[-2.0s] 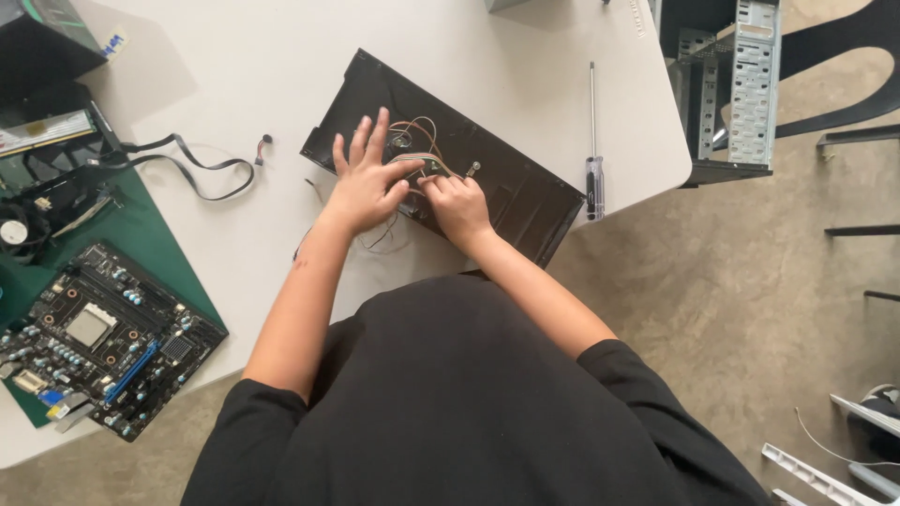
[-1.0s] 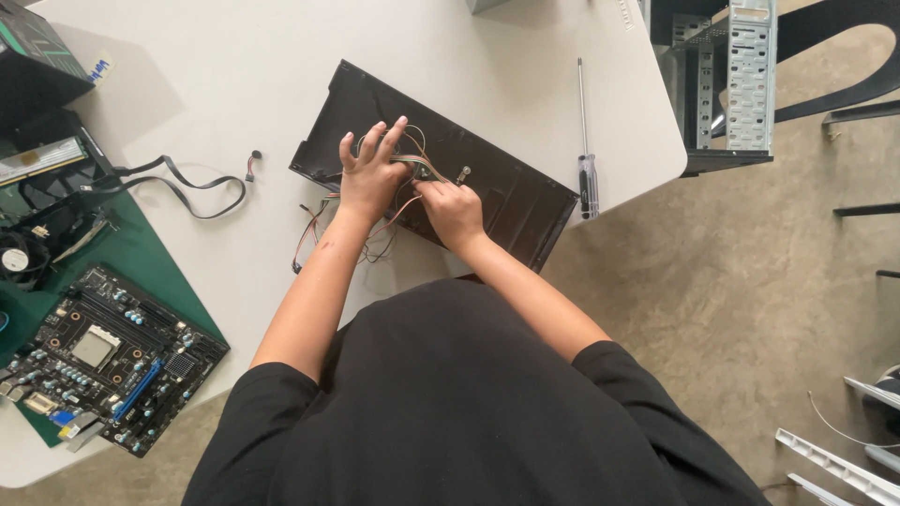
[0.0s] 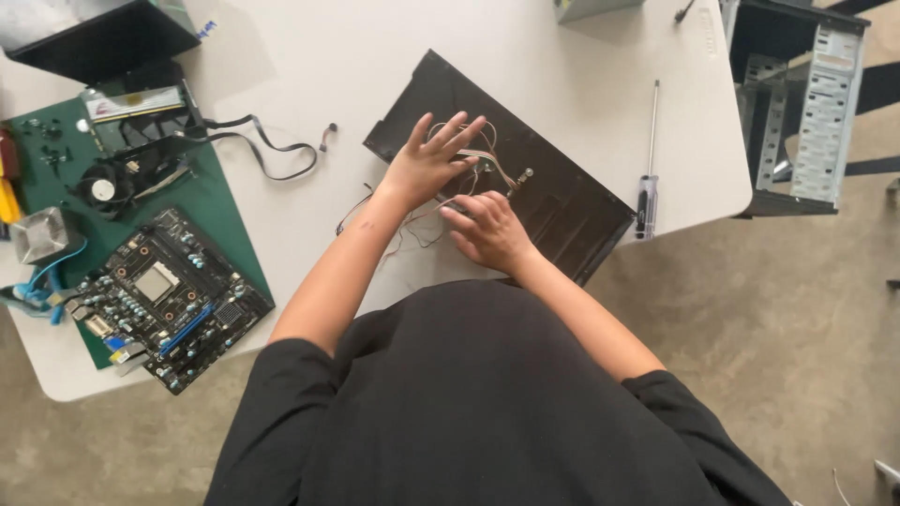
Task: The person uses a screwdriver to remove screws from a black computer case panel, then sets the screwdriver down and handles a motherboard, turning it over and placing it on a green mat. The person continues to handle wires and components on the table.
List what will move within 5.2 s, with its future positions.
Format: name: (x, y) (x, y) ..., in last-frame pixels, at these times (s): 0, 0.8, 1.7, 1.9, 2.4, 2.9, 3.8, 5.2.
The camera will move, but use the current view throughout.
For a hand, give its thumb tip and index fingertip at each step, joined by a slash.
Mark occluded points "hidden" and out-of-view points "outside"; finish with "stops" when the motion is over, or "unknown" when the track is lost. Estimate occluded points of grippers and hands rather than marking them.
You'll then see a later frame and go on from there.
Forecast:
black motherboard: (169, 298) (169, 298) (169, 298) (169, 298) (169, 298) (169, 298) (169, 298) (192, 291)
left hand: (456, 161)/(471, 159) (162, 335)/(146, 323) (164, 285)/(124, 268) (140, 251)/(122, 238) (144, 244)/(140, 244) (137, 246)/(133, 243) (143, 245)/(141, 242) (195, 277)/(180, 263)
right hand: (451, 230)/(439, 210) (442, 242)/(430, 219) (459, 240)/(464, 216) (459, 243)/(463, 218) (458, 244)/(459, 220) (459, 244)/(459, 219) (458, 245)/(457, 220) (462, 241)/(461, 213)

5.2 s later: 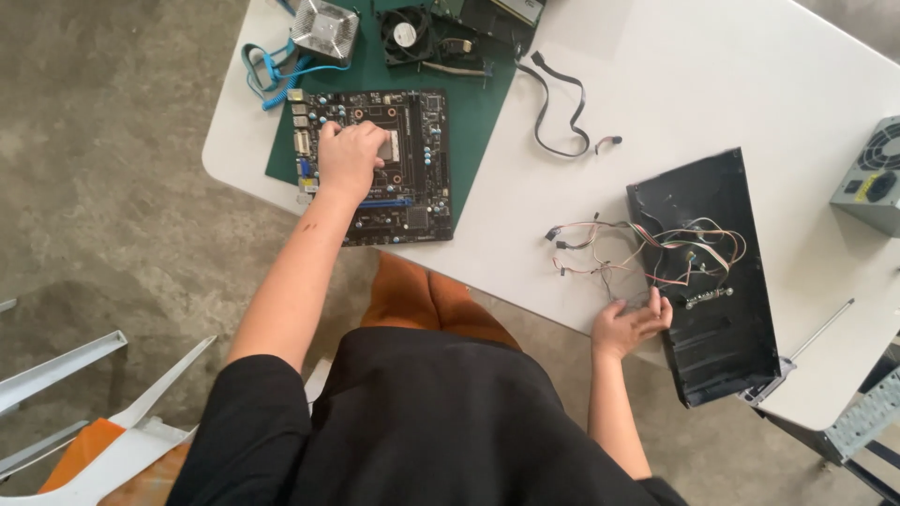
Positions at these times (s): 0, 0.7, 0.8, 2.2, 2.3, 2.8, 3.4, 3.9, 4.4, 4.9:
black motherboard: (373, 166) (362, 141) (365, 141) (364, 147) (365, 146) (364, 142) (359, 138) (354, 124) (351, 116) (363, 99)
left hand: (391, 159)/(386, 137) (309, 198)/(303, 144) (306, 193)/(306, 156) (309, 189)/(308, 159) (309, 191)/(308, 159) (309, 191)/(308, 160) (312, 194)/(311, 160) (319, 195)/(299, 133) (328, 143)/(313, 121) (366, 137)/(345, 97)
right hand: (624, 302)/(656, 288) (416, 207)/(450, 179) (416, 209)/(447, 181) (421, 206)/(446, 181) (422, 206)/(447, 181) (423, 204)/(448, 178) (407, 201)/(438, 162) (304, 205)/(309, 152) (317, 198)/(315, 138) (352, 191)/(366, 129)

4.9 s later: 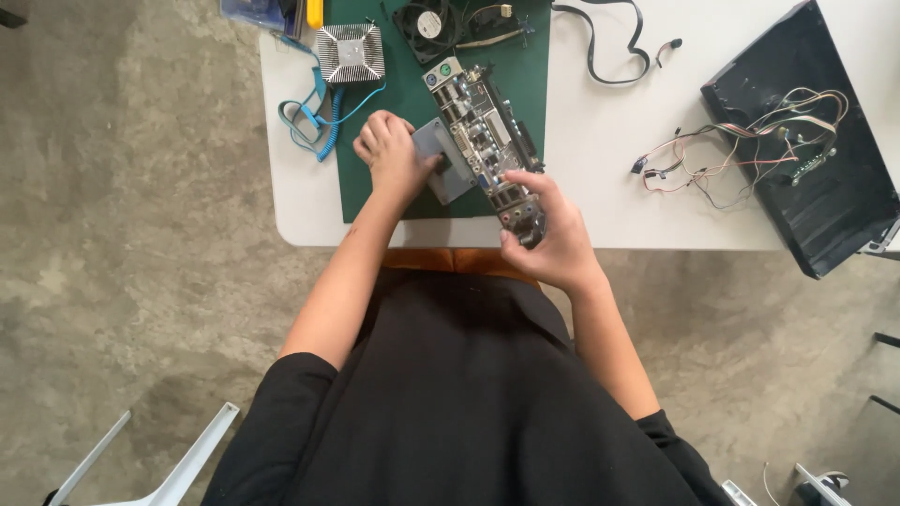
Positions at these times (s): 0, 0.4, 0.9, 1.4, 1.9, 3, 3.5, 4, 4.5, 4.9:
black motherboard: (487, 143) (476, 151) (467, 159) (468, 161) (464, 159) (536, 223) (509, 243) (476, 228) (470, 220) (464, 227)
left hand: (437, 161)/(407, 132) (454, 149)/(452, 141) (464, 128)/(471, 121) (396, 162)/(430, 157) (410, 120)/(465, 125) (511, 154)/(522, 185) (490, 162)/(485, 182) (484, 169)/(495, 133) (469, 216)/(500, 174) (462, 226)/(494, 187)
right hand: (503, 235)/(507, 174) (472, 246)/(470, 193) (447, 249)/(441, 204) (436, 256)/(428, 217) (434, 254)/(420, 224) (603, 293)/(565, 252) (603, 286)/(556, 239) (523, 284)/(499, 243) (515, 284)/(491, 242) (507, 287)/(480, 248)

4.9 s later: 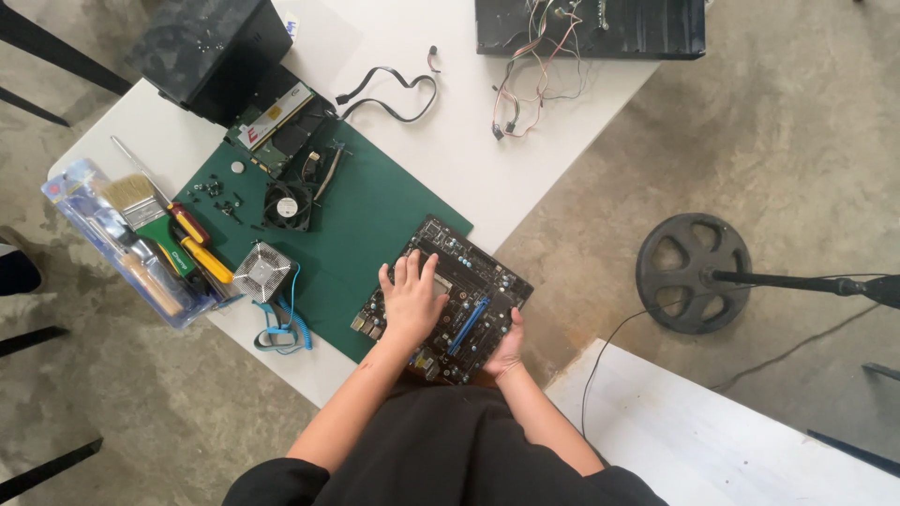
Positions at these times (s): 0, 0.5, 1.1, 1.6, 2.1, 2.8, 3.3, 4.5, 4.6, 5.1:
black computer case panel: (591, 25) (591, 25) (591, 25) (591, 25) (591, 25) (585, 23) (587, 16) (579, 4) stops
bundle of thin front-panel wires: (534, 63) (534, 63) (534, 63) (534, 63) (534, 63) (534, 63) (534, 63) (566, 70) stops
left hand: (443, 301)/(433, 258) (440, 299)/(433, 257) (442, 303)/(422, 259) (446, 303)/(427, 287) (444, 297)/(420, 278) (505, 230)/(475, 224) (530, 175)/(507, 162) (528, 147)/(511, 142) (531, 149)/(514, 139) (513, 162)/(503, 154)
right hand: (515, 307)/(471, 300) (524, 303)/(501, 294) (685, 284)/(668, 279) (654, 233)/(642, 229) (624, 82)/(621, 51) (588, 80)/(579, 63) (609, 66)/(603, 55) (600, 67)/(596, 55) stops

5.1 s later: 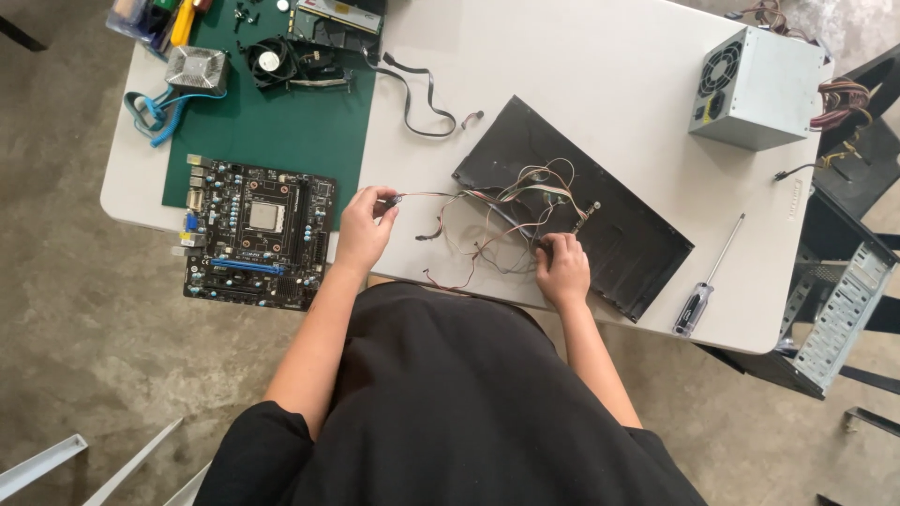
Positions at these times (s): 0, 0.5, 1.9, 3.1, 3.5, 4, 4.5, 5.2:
bundle of thin front-panel wires: (503, 214) (507, 223) (527, 206) stops
long screwdriver with clear handle: (706, 284) (706, 284) (706, 284) (708, 278) (719, 296) (756, 316) (698, 267) (463, 235)
small black plastic bracket: hidden hidden hidden hidden hidden hidden (254, 169) (263, 213)
left hand: (394, 208)/(393, 194) (408, 236)/(413, 236) (226, 246)/(188, 224) (229, 90)/(228, 82) (272, 46)/(273, 48) (315, 69)/(309, 54) (240, 157)/(247, 160) (259, 220)/(248, 213)
right hand: (539, 251)/(546, 241) (538, 251)/(545, 241) (546, 237)/(554, 227) (666, 299)/(698, 293) (694, 325)/(710, 322) (707, 328)/(715, 332) (660, 289)/(670, 289) (467, 274)/(470, 250)

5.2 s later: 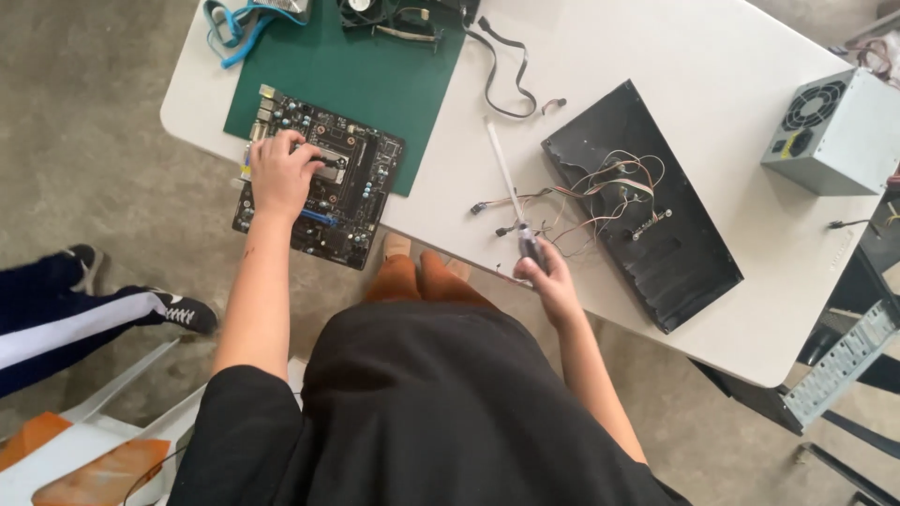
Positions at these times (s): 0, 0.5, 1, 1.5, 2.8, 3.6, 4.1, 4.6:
black motherboard: (319, 179) (319, 179) (319, 179) (319, 179) (327, 173) (328, 157) stops
long screwdriver with clear handle: (519, 218) (492, 205) (424, 188) (430, 182) (427, 169) (425, 166) (437, 173) (437, 173)
small black plastic bracket: (323, 155) (326, 134) (336, 129) (341, 128) (333, 82) stops
left hand: (323, 163)/(314, 154) (328, 138)/(326, 131) (322, 132)/(324, 123) (327, 131)/(333, 123) (236, 155)/(257, 177) (182, 129)/(181, 128) (349, 125)/(343, 87) (618, 275)/(635, 220)
right hand: (524, 259)/(529, 235) (482, 245)/(493, 228) (406, 228)/(428, 211) (406, 218)/(427, 205) (400, 210)/(426, 184) (393, 208)/(432, 180) (474, 269)/(508, 248) (642, 415)/(657, 403)

